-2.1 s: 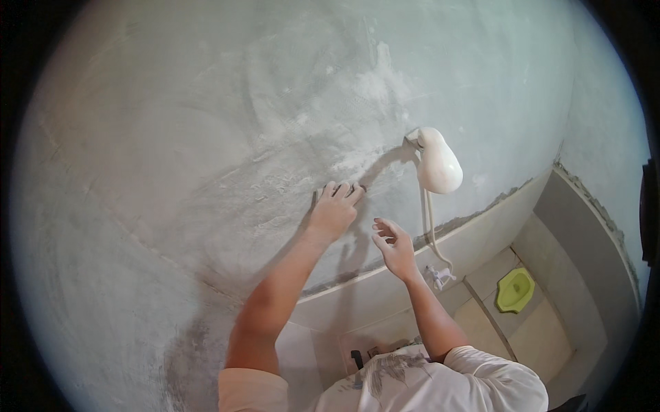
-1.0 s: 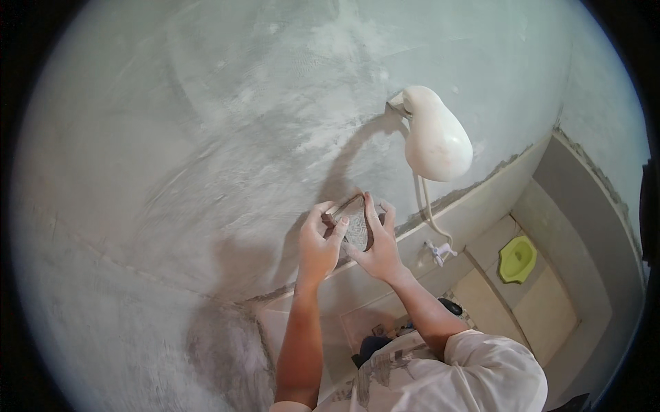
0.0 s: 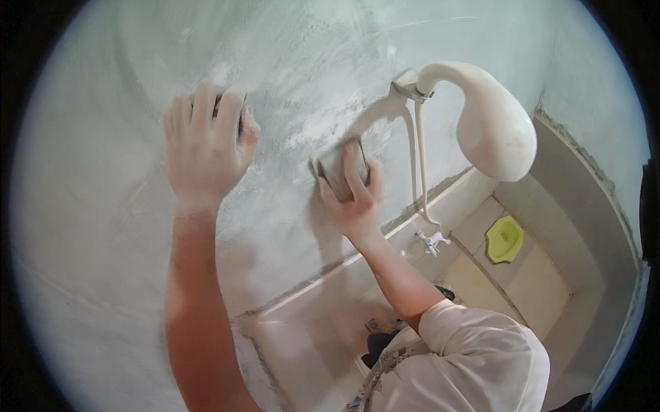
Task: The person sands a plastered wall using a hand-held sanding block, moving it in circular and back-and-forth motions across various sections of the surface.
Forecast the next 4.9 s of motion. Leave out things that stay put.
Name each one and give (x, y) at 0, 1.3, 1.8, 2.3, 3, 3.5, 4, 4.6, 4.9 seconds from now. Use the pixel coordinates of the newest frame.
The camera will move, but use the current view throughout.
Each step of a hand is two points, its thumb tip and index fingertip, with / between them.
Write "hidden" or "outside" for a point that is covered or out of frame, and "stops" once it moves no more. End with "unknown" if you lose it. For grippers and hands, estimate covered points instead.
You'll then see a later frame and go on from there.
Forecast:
gray sanding block: (342, 170) (258, 177) (314, 180) (324, 180) (312, 192) (353, 174) (396, 153) (338, 178) (342, 168)
left hand: (239, 113)/(237, 99) (238, 128)/(238, 114) (236, 123)/(242, 106) (227, 128)/(238, 109) (230, 131)/(235, 114) (224, 128)/(229, 113) (235, 132)/(241, 112) (230, 130)/(234, 106) (236, 79)/(253, 23)
right hand: (322, 181)/(347, 147) (234, 206)/(269, 137) (295, 194)/(320, 149) (323, 198)/(330, 152) (318, 203)/(327, 160) (347, 187)/(354, 145) (380, 160)/(408, 131) (330, 198)/(347, 149) (330, 186)/(348, 137)

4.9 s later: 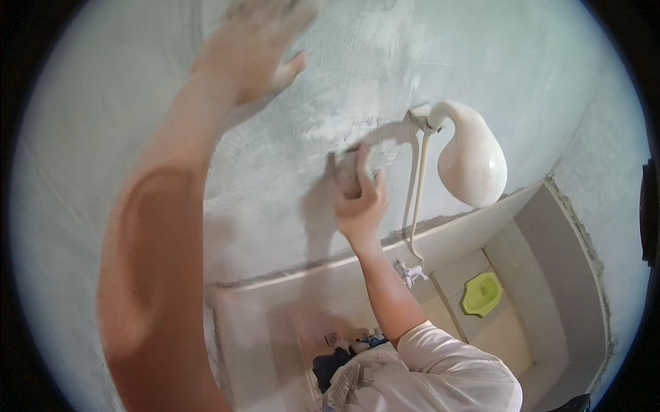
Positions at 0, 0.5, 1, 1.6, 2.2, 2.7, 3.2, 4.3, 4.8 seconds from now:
gray sanding block: (351, 173) (347, 175) (376, 156) (380, 153) (336, 178) (337, 176) (357, 175) (331, 156) (359, 157)
left hand: (289, 66)/(318, 26) (328, 24)/outside (324, 17)/outside (304, 6)/outside (309, 88)/(333, 21) (274, 101)/(296, 59) (273, 100)/(293, 58) (277, 103)/(295, 67) (269, 106)/(286, 73)
right hand: (335, 185)/(364, 148) (333, 186)/(361, 150) (358, 160)/(395, 132) (353, 168)/(376, 133) (325, 189)/(344, 153) (327, 191)/(350, 157) (332, 191)/(357, 163) (321, 163)/(360, 131) (347, 166)/(384, 136)

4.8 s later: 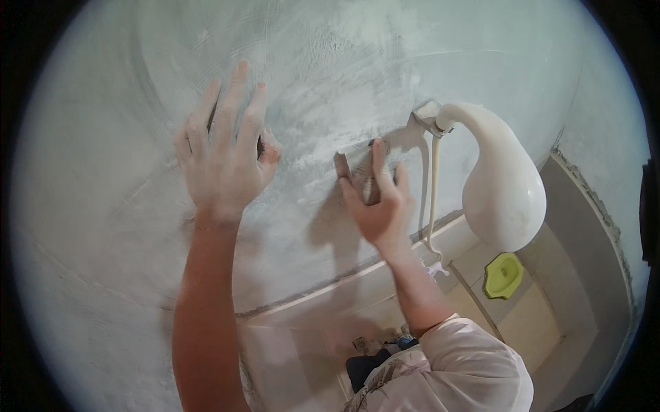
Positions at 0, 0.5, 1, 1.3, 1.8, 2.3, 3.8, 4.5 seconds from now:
gray sanding block: (362, 171) (371, 169) (405, 139) (293, 172) (231, 175) (60, 179) (130, 77) (127, 105)
left hand: (251, 136)/(261, 95) (255, 134)/(264, 92) (211, 166)/(201, 100) (200, 199)/(160, 131) (210, 226)/(165, 179) (66, 178)/(67, 166) (142, 94)/(124, 65) (129, 142)/(114, 95)
right hand: (351, 183)/(385, 143) (358, 180)/(387, 145) (358, 142)/(392, 113) (286, 179)/(285, 137) (223, 198)/(230, 141) (71, 213)/(35, 149) unknown

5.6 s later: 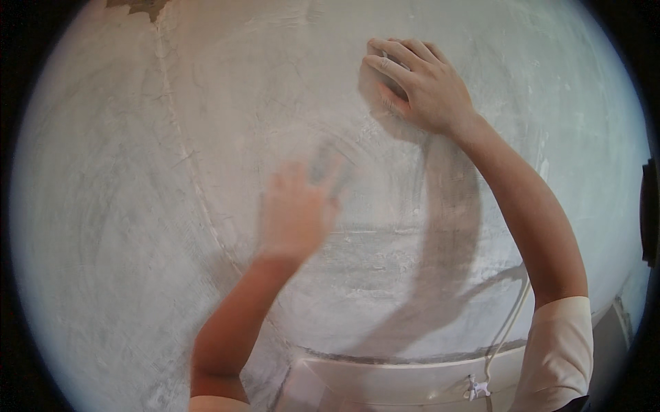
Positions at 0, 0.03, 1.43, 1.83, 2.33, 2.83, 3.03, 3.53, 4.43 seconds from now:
gray sanding block: (323, 167) (302, 158) (467, 79) (383, 59) (369, 65) (430, 64) (273, 90) (407, 67) (389, 61)
left hand: (332, 196)/(332, 158) (320, 185)/(315, 149) (465, 94)/(483, 78) (383, 85)/(397, 67) (382, 91)/(395, 68) (425, 84)/(437, 65) (293, 93)/(279, 71) (420, 85)/(399, 61) (404, 83)/(392, 59)
right hand: (386, 83)/(372, 59) (385, 82)/(372, 59) (500, 46)/(498, 20) (487, 41)/(491, 16) (499, 41)/(495, 21) (514, 43)/(505, 23) (507, 41)/(499, 20) (513, 50)/(509, 28) (512, 53)/(511, 30)

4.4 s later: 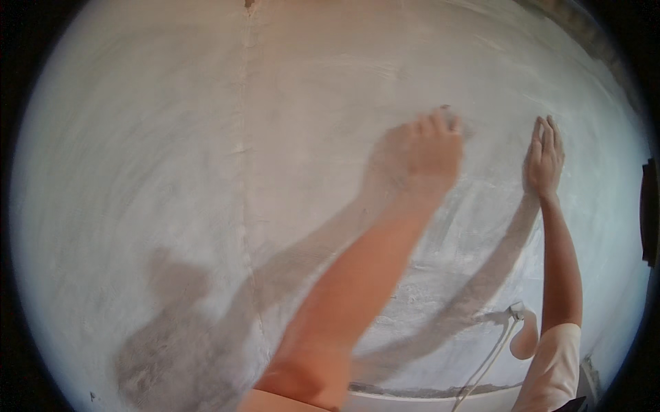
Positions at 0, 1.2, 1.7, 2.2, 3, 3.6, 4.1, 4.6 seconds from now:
gray sanding block: (448, 124) (366, 125) (326, 119) (265, 105) (273, 111) (273, 114) (308, 118) (414, 133)
left hand: (455, 145)/(450, 123) (371, 135)/(359, 112) (323, 123)/(311, 103) (284, 113)/(270, 102) (277, 116)/(261, 109) (286, 119)/(270, 108) (309, 118)/(293, 104) (414, 146)/(417, 120)
right hand: (537, 137)/(542, 118) (492, 114)/(498, 97) (494, 113)/(500, 92) (491, 113)/(499, 93) (485, 114)/(496, 95) (482, 115)/(495, 94) (484, 113)/(495, 94) (478, 118)/(494, 96)

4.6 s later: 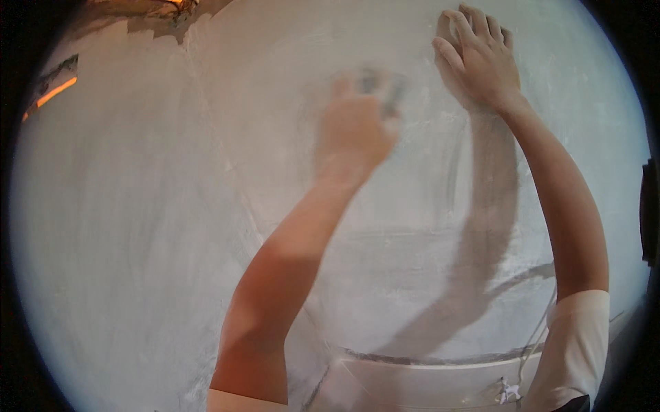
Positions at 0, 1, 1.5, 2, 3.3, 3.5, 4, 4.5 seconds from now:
gray sanding block: (375, 91) (297, 162) (286, 155) (296, 156) (457, 70) (448, 127) (474, 46) (356, 135)
left hand: (382, 105)/(373, 75) (301, 165)/(279, 145) (277, 141)/(269, 141) (282, 150)/(280, 149) (325, 128)/(298, 90) (348, 67)/(320, 35) (348, 139)/(347, 98) (278, 253)/(276, 200)
right hand: (443, 44)/(451, 12) (334, 181)/(315, 135) (295, 185)/(266, 132) (310, 172)/(278, 140) (442, 83)/(462, 43) (447, 149)/(444, 91) (457, 88)/(462, 42) (364, 166)/(345, 121)

